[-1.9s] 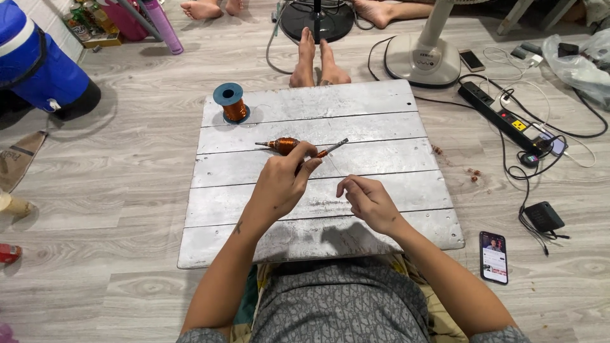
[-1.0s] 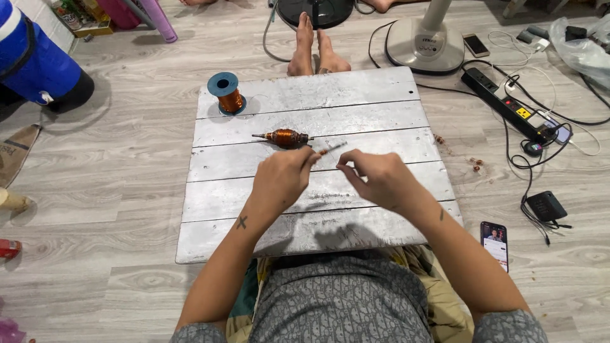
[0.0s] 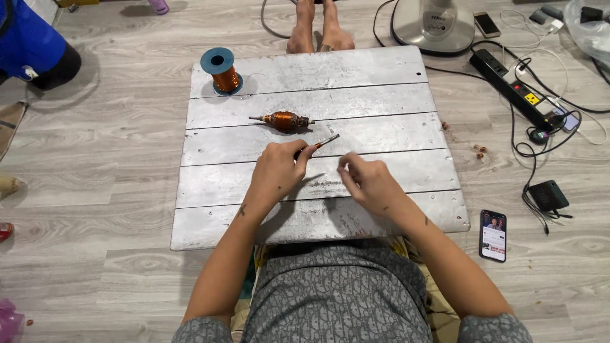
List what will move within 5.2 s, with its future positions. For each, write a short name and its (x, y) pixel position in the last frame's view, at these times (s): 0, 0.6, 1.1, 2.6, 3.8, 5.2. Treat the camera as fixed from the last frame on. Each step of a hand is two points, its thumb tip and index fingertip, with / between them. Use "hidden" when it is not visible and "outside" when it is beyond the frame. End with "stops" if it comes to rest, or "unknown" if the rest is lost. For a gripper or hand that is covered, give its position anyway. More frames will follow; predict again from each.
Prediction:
thin metal rod wound with copper wire: (316, 146) (333, 167) (324, 154) (326, 164) (322, 148) (330, 154)
left hand: (311, 149)/(309, 160) (330, 167)/(330, 179) (318, 157)/(318, 168) (322, 163)/(322, 177) (317, 151)/(316, 157) (322, 159)/(322, 161)
right hand: (341, 172)/(337, 169) (345, 166)/(342, 166) (344, 173)/(341, 172) (344, 176)/(342, 180) (342, 166)/(337, 159) (352, 168)/(345, 167)

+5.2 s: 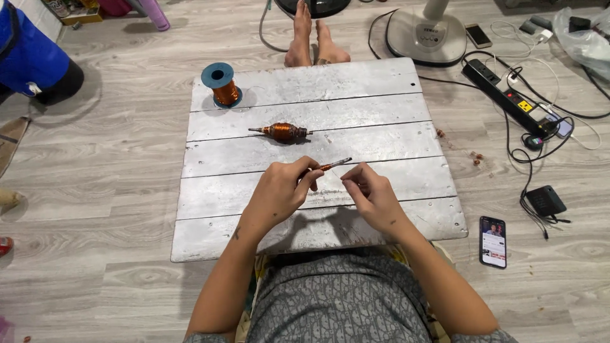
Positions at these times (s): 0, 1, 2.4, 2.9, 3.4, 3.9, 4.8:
thin metal rod wound with copper wire: (325, 168) (339, 216) (329, 195) (321, 178) (318, 186) (329, 220) (335, 210)
left hand: (318, 173)/(318, 175) (327, 212)/(330, 224) (328, 198)/(316, 206) (320, 176)/(308, 196) (314, 188)/(310, 201) (328, 219)/(321, 231) (330, 213)/(325, 221)
right hand: (347, 181)/(341, 181) (347, 192)/(349, 193) (339, 197)/(337, 200) (340, 192)/(334, 191) (340, 195)/(338, 195) (335, 198)/(331, 200) (346, 199)/(343, 199)

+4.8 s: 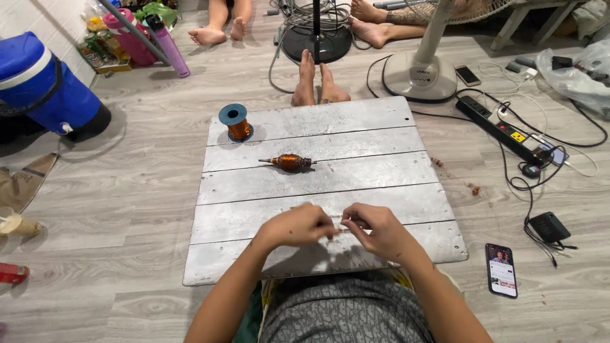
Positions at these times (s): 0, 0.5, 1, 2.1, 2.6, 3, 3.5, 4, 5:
thin metal rod wound with copper wire: (336, 231) (337, 232) (337, 222) (330, 213) (327, 201) (342, 234) (334, 210) (327, 203) (324, 203)
left hand: (332, 233)/(327, 242) (335, 234)/(333, 242) (335, 225)/(338, 230) (324, 217)/(324, 218) (320, 208)/(321, 202) (332, 237)/(329, 241) (326, 211)/(325, 218) (316, 204)/(318, 216) (314, 207)/(315, 217)
right hand: (346, 219)/(343, 219) (341, 216)/(339, 216) (348, 225)/(347, 228) (342, 220)/(343, 222) (343, 223)/(341, 222) (352, 209)/(349, 208) (345, 218)/(346, 220) (344, 219)/(340, 220) (349, 227)/(347, 231)

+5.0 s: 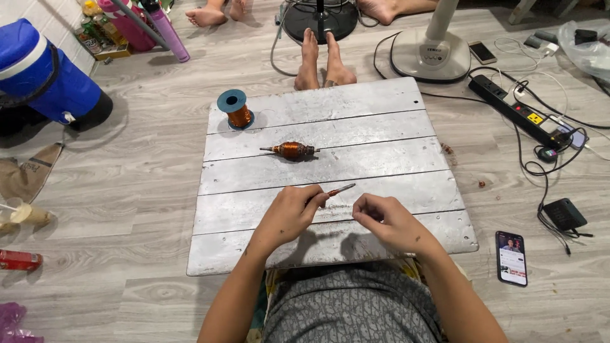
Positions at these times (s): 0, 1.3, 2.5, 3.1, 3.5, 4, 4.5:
thin metal rod wound with copper wire: (333, 192) (339, 204) (343, 225) (341, 202) (334, 193) (329, 201) (329, 196)
left hand: (322, 196)/(324, 207) (330, 207)/(333, 217) (335, 223)/(337, 243) (331, 202)/(335, 218) (328, 194)/(324, 210) (319, 205)/(321, 219) (321, 201)/(317, 213)

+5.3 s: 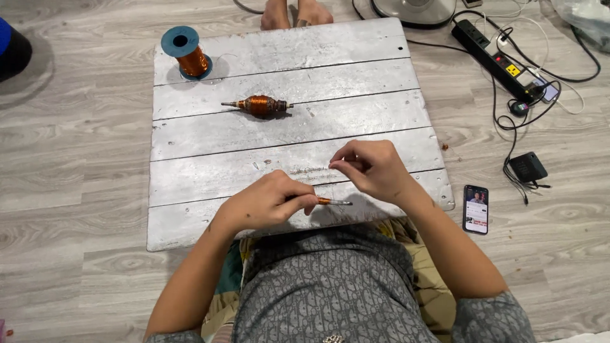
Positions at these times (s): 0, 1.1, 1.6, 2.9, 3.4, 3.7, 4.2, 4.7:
thin metal rod wound with copper wire: (323, 201) (306, 171) (310, 186) (303, 155) (315, 166) (314, 157) (323, 166) (331, 176)
left hand: (314, 195)/(307, 214) (296, 170)/(289, 189) (303, 180)/(293, 201) (298, 159)/(292, 173) (311, 169)/(307, 181) (311, 162)/(306, 176) (316, 167)/(314, 183) (328, 175)/(325, 189)
right hand: (334, 159)/(335, 159) (319, 146)/(320, 146) (322, 155)/(323, 158) (326, 171)/(328, 171) (341, 168)/(343, 168) (343, 172)/(345, 175) (342, 167)/(343, 169) (353, 157)/(355, 160)

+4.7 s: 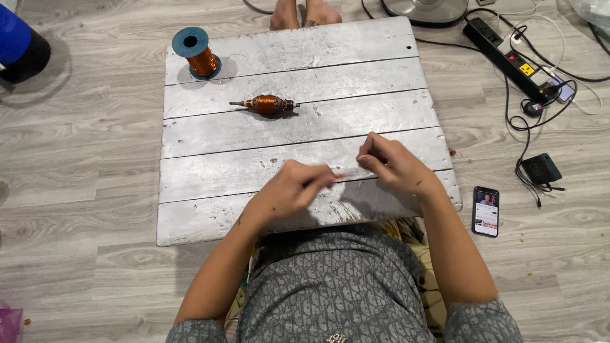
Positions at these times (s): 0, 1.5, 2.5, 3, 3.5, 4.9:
thin metal rod wound with copper wire: (337, 176) (389, 137) (521, 105) hidden hidden (363, 52)
left hand: (335, 176)/(331, 189) (388, 139)/(375, 154) (526, 118)/(537, 124) (552, 32)/(543, 49) unknown
right hand: (360, 158)/(362, 161) (411, 163)/(405, 163) (539, 118)/(532, 122) unknown

